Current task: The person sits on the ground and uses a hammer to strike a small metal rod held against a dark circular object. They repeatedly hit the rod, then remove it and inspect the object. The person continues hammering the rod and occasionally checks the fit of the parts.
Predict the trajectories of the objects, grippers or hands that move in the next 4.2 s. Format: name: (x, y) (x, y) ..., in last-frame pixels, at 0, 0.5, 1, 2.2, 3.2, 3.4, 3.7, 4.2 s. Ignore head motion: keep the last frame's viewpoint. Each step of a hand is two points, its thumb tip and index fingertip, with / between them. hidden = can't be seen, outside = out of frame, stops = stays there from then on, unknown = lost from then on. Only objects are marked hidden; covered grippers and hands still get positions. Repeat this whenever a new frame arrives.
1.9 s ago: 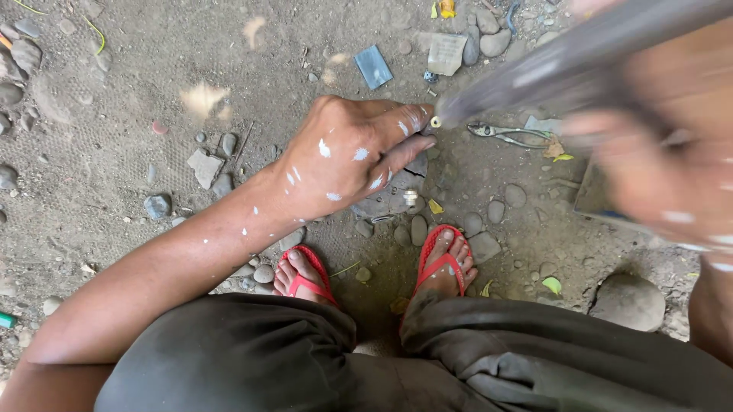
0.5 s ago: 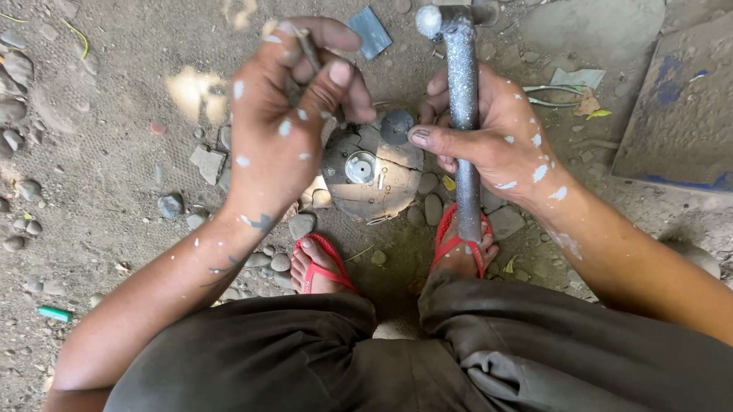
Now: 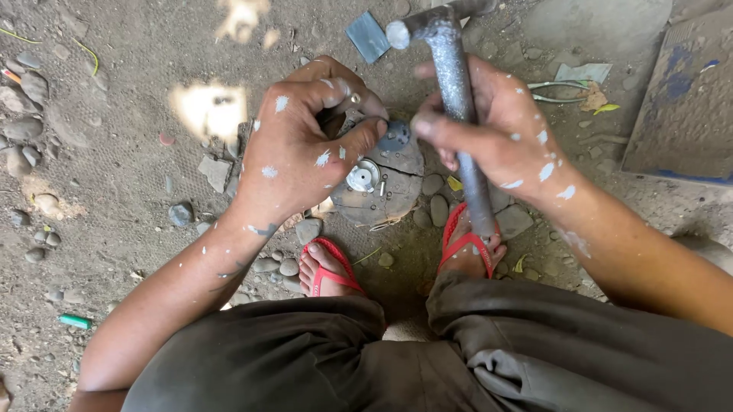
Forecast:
metal hammer: (456, 92) (501, 128) (517, 202) stops
small metal punch rod: (353, 103) hidden hidden outside hidden (174, 262) (168, 276) (134, 274)
dark round disc: (394, 135) (260, 56) (345, 148) (516, 266) (507, 78) (484, 133) (462, 99) (404, 75)
left hand: (374, 132)/(378, 123) (188, 69)/(193, 49) (295, 176)/(297, 151) unknown
right hand: (427, 128)/(425, 84) (482, 127)/(485, 112) (411, 145)/(411, 144) (599, 373)/(608, 317) (635, 176)/(624, 91) unknown

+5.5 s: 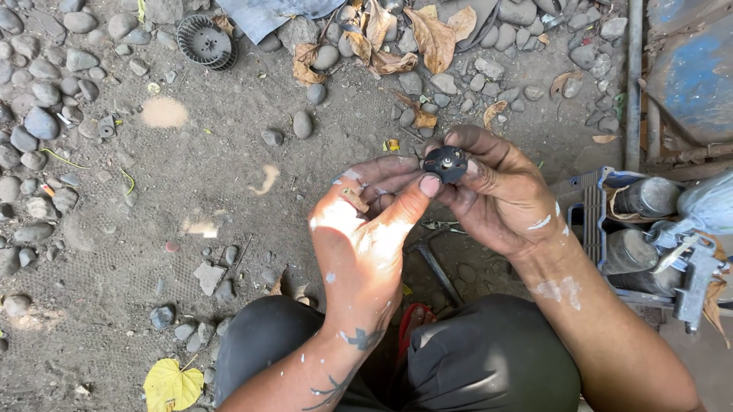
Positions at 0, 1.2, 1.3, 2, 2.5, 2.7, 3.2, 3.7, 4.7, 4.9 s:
small metal punch rod: (354, 200) (362, 207) (362, 207) (359, 205) (360, 207) (363, 208) (354, 219) (359, 222) (370, 228) (367, 227)
dark round disc: (446, 165) (458, 177) (459, 179) (456, 177) (435, 170) (428, 161) (429, 171) (436, 186) (440, 176) (427, 182)
small metal fitting with pin: (448, 162) (459, 177) (460, 179) (456, 177) (443, 170) (439, 160) (438, 180) (442, 196) (443, 182) (428, 190)
left hand: (429, 193)/(413, 169) (441, 204)/(418, 176) (442, 205)/(418, 177) (438, 203)/(416, 182) (426, 194)/(425, 172) (420, 197)/(421, 181) (399, 197)/(410, 174) (413, 213)/(417, 185) (434, 217)/(426, 178) (409, 205)/(410, 180)
right hand: (468, 174)/(454, 142) (471, 180)/(465, 158) (472, 181)/(466, 158) (472, 181)/(463, 156) (461, 179)/(458, 153) (453, 182)/(462, 155) (443, 206)/(504, 187) (451, 233)/(519, 224) (446, 203)/(492, 189) (445, 218)/(499, 163)

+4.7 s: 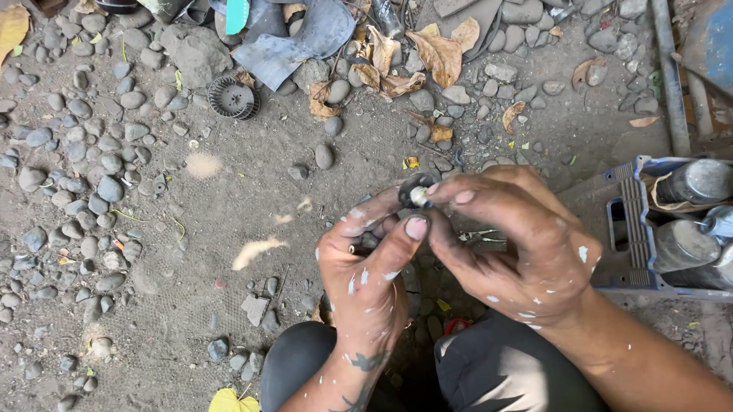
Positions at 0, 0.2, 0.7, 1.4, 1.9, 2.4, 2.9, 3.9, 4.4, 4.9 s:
small metal punch rod: (356, 248) (354, 247) (349, 245) (342, 242) (348, 243) (350, 238) (351, 227) hidden hidden (357, 249)
dark round disc: (417, 191) (410, 198) (410, 196) (410, 185) (417, 181) (422, 184) (417, 188) (424, 194) (419, 217) (421, 234)
small metal fitting with pin: (420, 197) (411, 205) (410, 200) (410, 189) (419, 188) (428, 191) (419, 194) (406, 212) (399, 220) (409, 228)
left hand: (415, 231)/(406, 194) (394, 222)/(394, 197) (394, 215)/(392, 195) (400, 207)/(393, 193) (406, 211)/(406, 193) (408, 211)/(409, 194) (407, 213)/(405, 195) (410, 220)/(414, 187) (419, 233)/(421, 201) (421, 252)/(417, 227)
right hand: (429, 216)/(464, 199) (431, 230)/(465, 174) (444, 200)/(425, 182) (451, 193)/(425, 177) (442, 208)/(426, 177) (454, 208)/(433, 172) (441, 217)/(430, 180) (424, 224)/(436, 198) (432, 229)/(438, 206) (432, 242)/(434, 229)

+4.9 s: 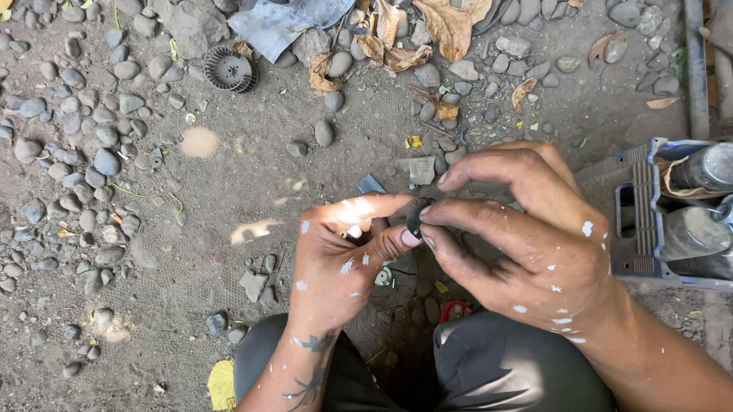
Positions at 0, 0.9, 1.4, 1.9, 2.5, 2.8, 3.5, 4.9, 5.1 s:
small metal punch rod: (350, 232) (351, 234) (352, 235) hidden hidden hidden (342, 211) hidden hidden
dark round disc: (419, 217) (421, 225) (425, 223) (415, 194) (409, 191) stops
small metal fitting with pin: (407, 211) (424, 225) hidden hidden (414, 189) stops
left hand: (419, 237)/(416, 210) (419, 240)/(421, 213) (408, 230)/(422, 207) (407, 201)/(420, 178) (407, 204)/(412, 177) stops
right hand: (431, 227)/(432, 213) (434, 254)/(436, 220) (430, 243)/(431, 219) (434, 215)/(442, 172) (439, 196)/(437, 181) (442, 205)/(442, 189) (447, 205)/(439, 191) stops

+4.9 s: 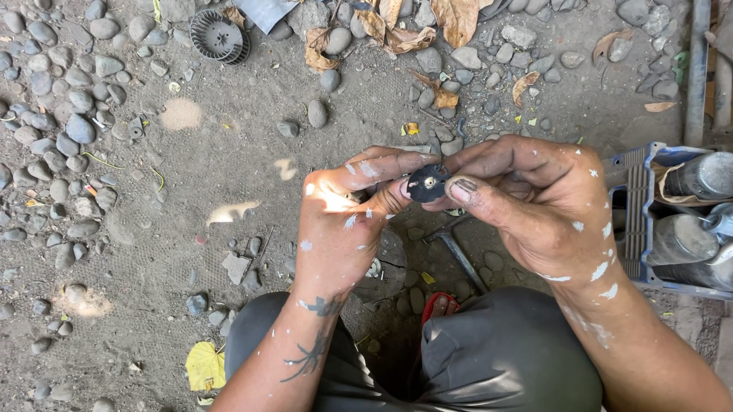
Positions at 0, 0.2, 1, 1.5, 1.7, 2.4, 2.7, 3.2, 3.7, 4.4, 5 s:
metal hammer: (458, 253) (458, 253) (458, 253) (458, 253) (458, 253) (458, 253) (458, 253) (472, 233) (452, 204) (422, 205) (415, 209)
small metal punch rod: hidden hidden hidden hidden hidden hidden hidden hidden (386, 189) (387, 212) (396, 220)
dark round disc: (428, 183) (428, 182) (430, 179) (415, 229) (394, 251) (394, 238) stops
small metal fitting with pin: (429, 182) (429, 181) (431, 179) (328, 175) (321, 184) (304, 195) hidden hidden hidden hidden hidden
left hand: (420, 192)/(429, 164) (419, 192)/(428, 163) (424, 188)/(429, 161) (320, 182)/(325, 168) (320, 198)/(314, 191) (296, 195)/(299, 195) (341, 187)/(333, 190) (346, 171)/(345, 158) (395, 216)/(387, 196) (397, 232)/(387, 215) (402, 237)/(393, 219)
right hand: (466, 196)/(463, 183) (466, 196)/(462, 183) (465, 194)/(460, 179) (443, 222)/(438, 215) (414, 250)/(411, 245) (412, 231)/(417, 228) (473, 276)/(486, 265) (484, 279)/(492, 266) (505, 226)/(505, 219) (415, 243)/(445, 202) (418, 245)/(443, 204)

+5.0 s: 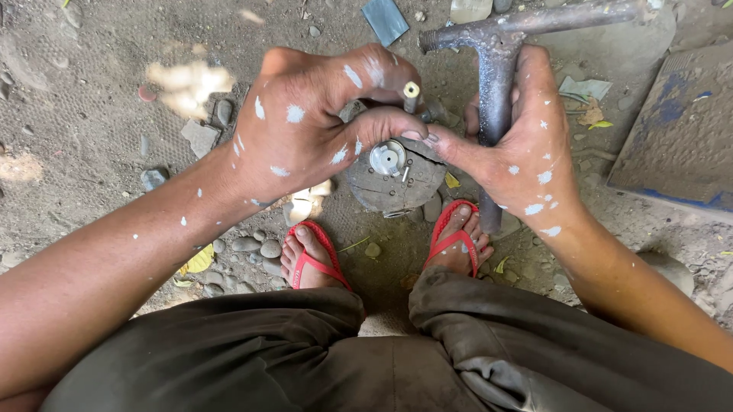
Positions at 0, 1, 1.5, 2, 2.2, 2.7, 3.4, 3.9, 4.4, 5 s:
metal hammer: (495, 97) (626, 116) hidden outside (724, 117) (409, 167) (435, 130) (426, 134) (389, 132) (508, 191)
small metal punch rod: (410, 100) (415, 128) (412, 135) (404, 128) (406, 105) (374, 81) (382, 94) (394, 111) (404, 113) (412, 137)
left hand: (416, 132)/(406, 99) (404, 150)/(405, 116) (379, 155)/(386, 140) (380, 153)/(387, 126) (389, 150)/(389, 122) (389, 123)/(351, 119) (393, 132)/(387, 109) (400, 145)/(406, 114) (383, 138)/(394, 130) (362, 159)/(386, 147)
right hand: (435, 140)/(490, 75) (588, 119)/(607, 3) (731, 145)/(716, 127) outside (692, 106)/(727, 94) (424, 144)/(466, 54) (429, 143)/(462, 49) (433, 142)/(457, 59) (439, 139)/(455, 51) (583, 140)/(594, 25)

